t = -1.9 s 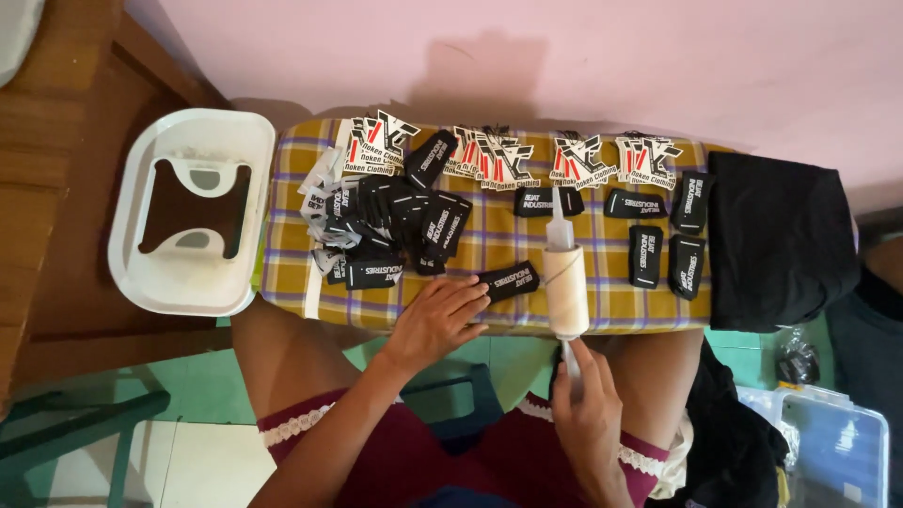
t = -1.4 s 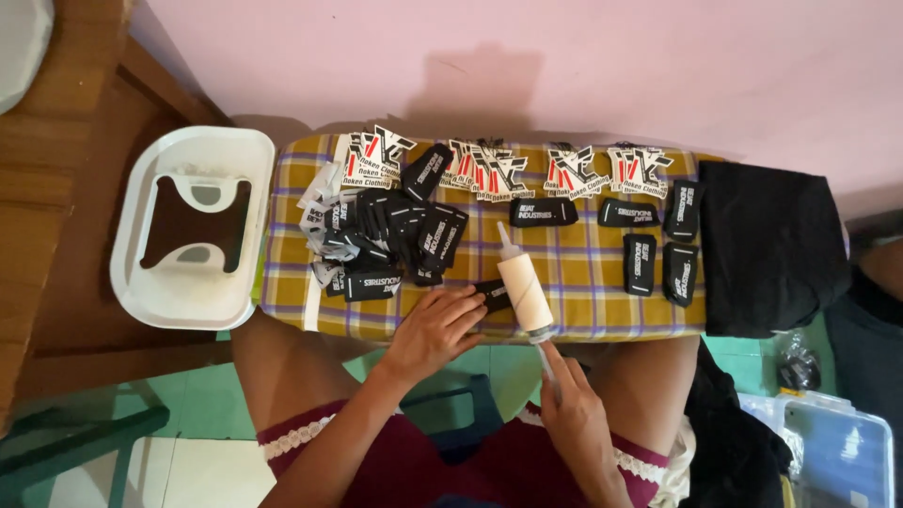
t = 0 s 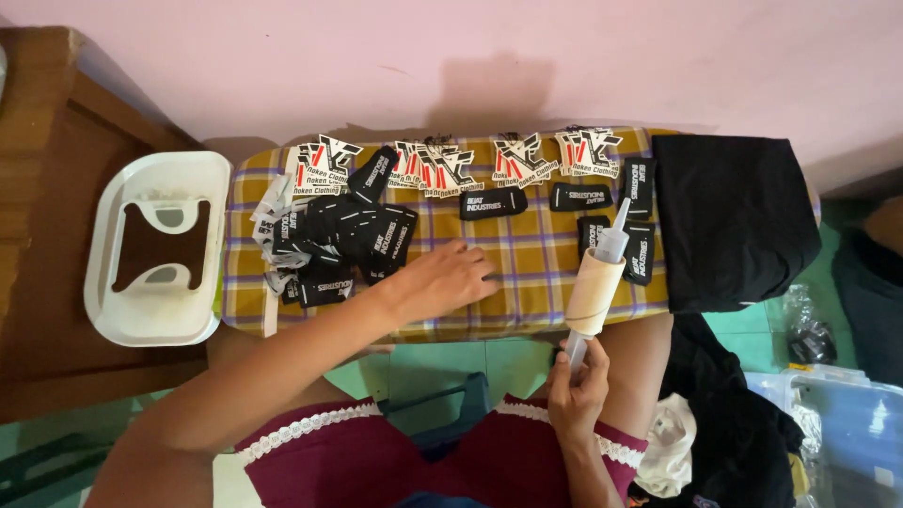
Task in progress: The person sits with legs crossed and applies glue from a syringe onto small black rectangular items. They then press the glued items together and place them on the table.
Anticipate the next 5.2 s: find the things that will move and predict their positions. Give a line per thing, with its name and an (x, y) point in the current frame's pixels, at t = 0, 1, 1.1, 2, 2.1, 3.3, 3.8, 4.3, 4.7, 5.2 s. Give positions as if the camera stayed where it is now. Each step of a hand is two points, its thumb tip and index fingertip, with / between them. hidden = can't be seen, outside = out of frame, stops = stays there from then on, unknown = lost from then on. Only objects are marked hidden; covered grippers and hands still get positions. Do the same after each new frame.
syringe with cardboard tape roll: (594, 294) (604, 292) (602, 294) (598, 291) (599, 290) (655, 302) (647, 297) (549, 296) (471, 296) (510, 289)
black label with white lettering: (590, 238) (590, 238) (590, 238) (590, 238) (590, 238) (593, 254) (547, 276) (471, 292) (480, 284) (464, 291)
left hand: (472, 289)/(478, 287) (495, 192)/(494, 178) (496, 194)/(492, 174) (506, 228)/(491, 203) (502, 223)/(490, 206) (577, 224)/(599, 239) (524, 269)/(530, 268) (462, 314)/(461, 290) (453, 318)/(452, 302) (450, 315)/(452, 301)
right hand: (565, 357)/(583, 336) (571, 354)/(591, 333) (570, 355)/(590, 335) (567, 352)/(587, 331) (567, 353)/(587, 333) (596, 353)/(621, 340) (592, 351)/(615, 338) (534, 365)/(548, 339) (494, 372)/(488, 335) (524, 363)/(520, 330)

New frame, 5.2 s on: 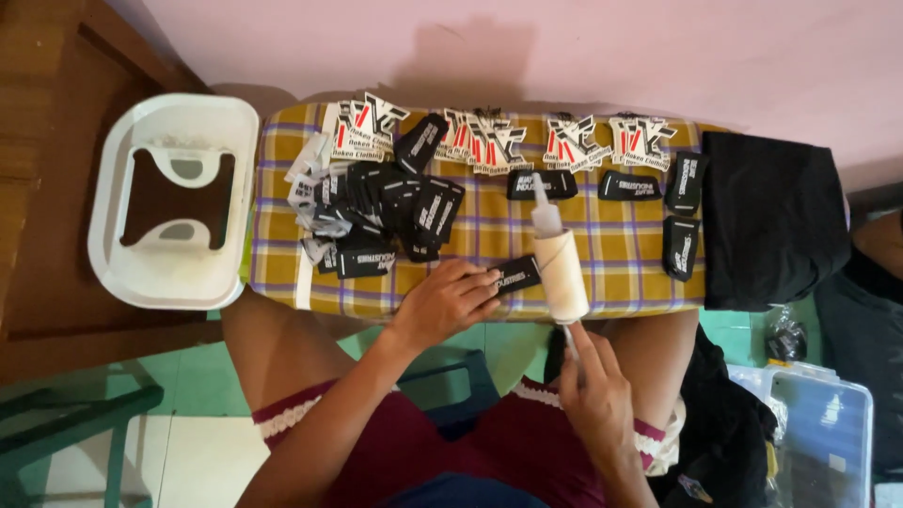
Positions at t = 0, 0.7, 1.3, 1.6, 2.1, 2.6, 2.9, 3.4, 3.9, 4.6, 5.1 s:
syringe with cardboard tape roll: (562, 278) (555, 275) (545, 275) (588, 306) (647, 294) (652, 293) stops
black label with white lettering: (511, 277) (507, 279) (503, 281) (516, 278) (521, 276) (526, 277) (523, 275) (527, 265) (526, 261) (561, 181) (561, 188)
left hand: (494, 300)/(497, 285) (496, 306)/(490, 295) (495, 306)/(485, 299) (509, 308)/(499, 280) (521, 303)/(528, 276) (512, 294)/(527, 276) (518, 290)/(530, 272) (515, 278)/(524, 265) (506, 277)/(501, 276) (552, 195)/(559, 175) (556, 213)/(561, 182)
right hand: (572, 353)/(570, 320) (570, 358)/(568, 321) (576, 359)/(570, 324) (593, 362)/(597, 348) (619, 350)/(638, 334) stops

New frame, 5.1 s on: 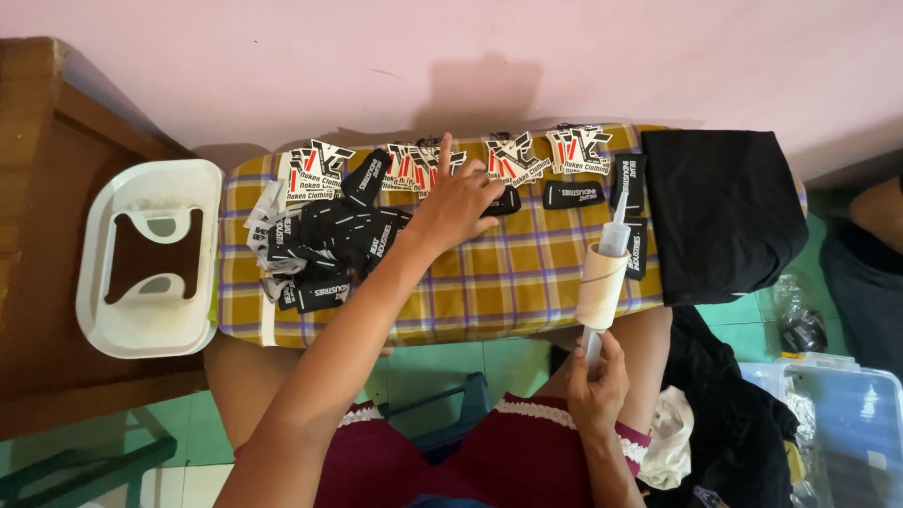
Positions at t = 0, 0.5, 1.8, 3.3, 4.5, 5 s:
syringe with cardboard tape roll: (601, 288) (598, 286) (534, 240) stops
stack of black labels: (499, 205) (501, 205) (467, 256) (473, 302) (473, 297) (467, 263)
left hand: (499, 226)/(500, 196) (494, 225)/(493, 202) (455, 266)/(444, 246) (466, 317)/(472, 297) (459, 307)/(462, 281) (458, 276)/(458, 248)
right hand: (582, 350)/(597, 332) (579, 349)/(595, 328) (561, 299)/(590, 270) (468, 319)/(465, 294) (490, 311)/(483, 281) (478, 276)/(479, 236)

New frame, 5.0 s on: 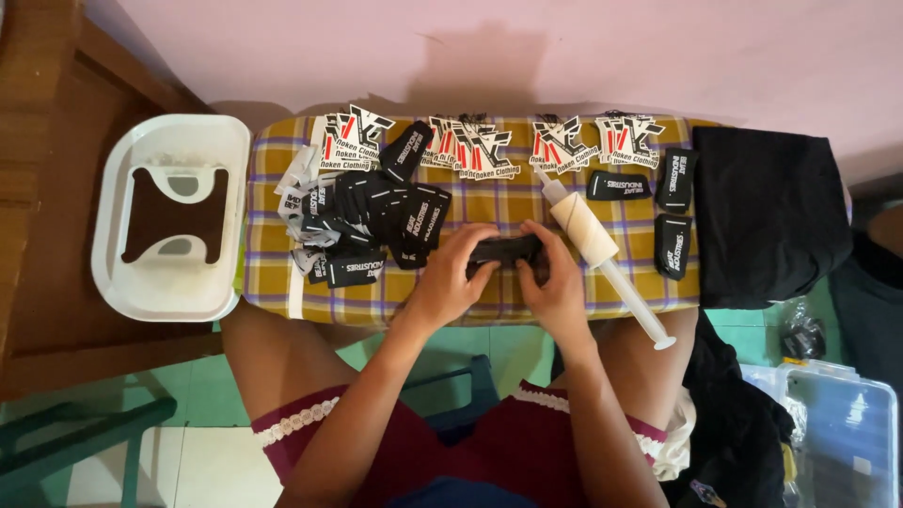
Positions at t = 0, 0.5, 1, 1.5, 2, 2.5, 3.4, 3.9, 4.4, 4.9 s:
stack of black labels: (506, 250) (506, 251) (509, 248) (503, 252) (485, 248) (489, 247) (513, 250) (514, 255) (513, 261) (496, 264)
left hand: (498, 263)/(502, 234) (498, 261)/(509, 238) (493, 258)/(504, 230) (498, 263)/(473, 231) (507, 261)/(504, 236) (501, 255)/(493, 229) (518, 269)/(513, 244) (512, 273)/(517, 243) (496, 274)/(508, 254) (489, 272)/(488, 250)
right hand: (519, 264)/(526, 223) (512, 267)/(522, 216) (514, 265)/(517, 229) (515, 263)/(518, 244) (499, 267)/(494, 257) (504, 259)/(516, 225) (508, 261)/(526, 228) (517, 268)/(527, 229) (513, 274)/(510, 243) (519, 279)/(528, 262)

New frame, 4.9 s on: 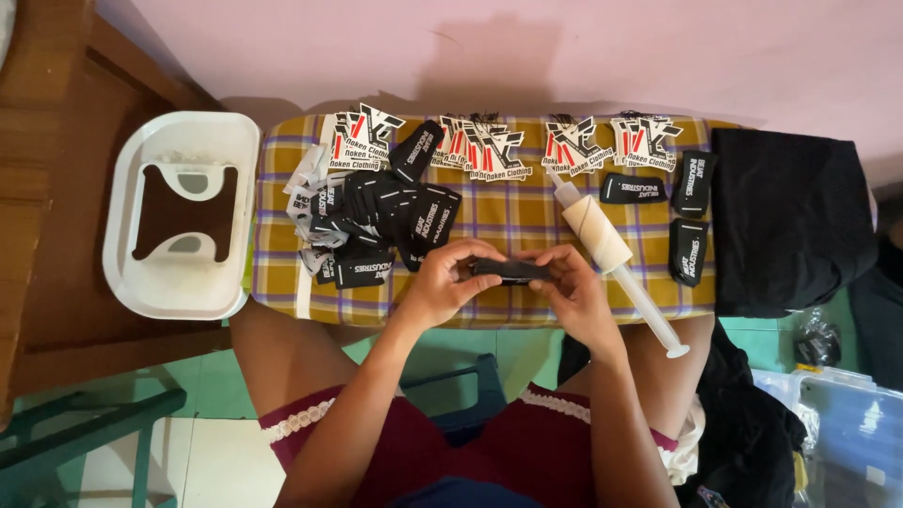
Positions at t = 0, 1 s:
right hand: (531, 285)/(540, 268) (522, 300)/(514, 267)

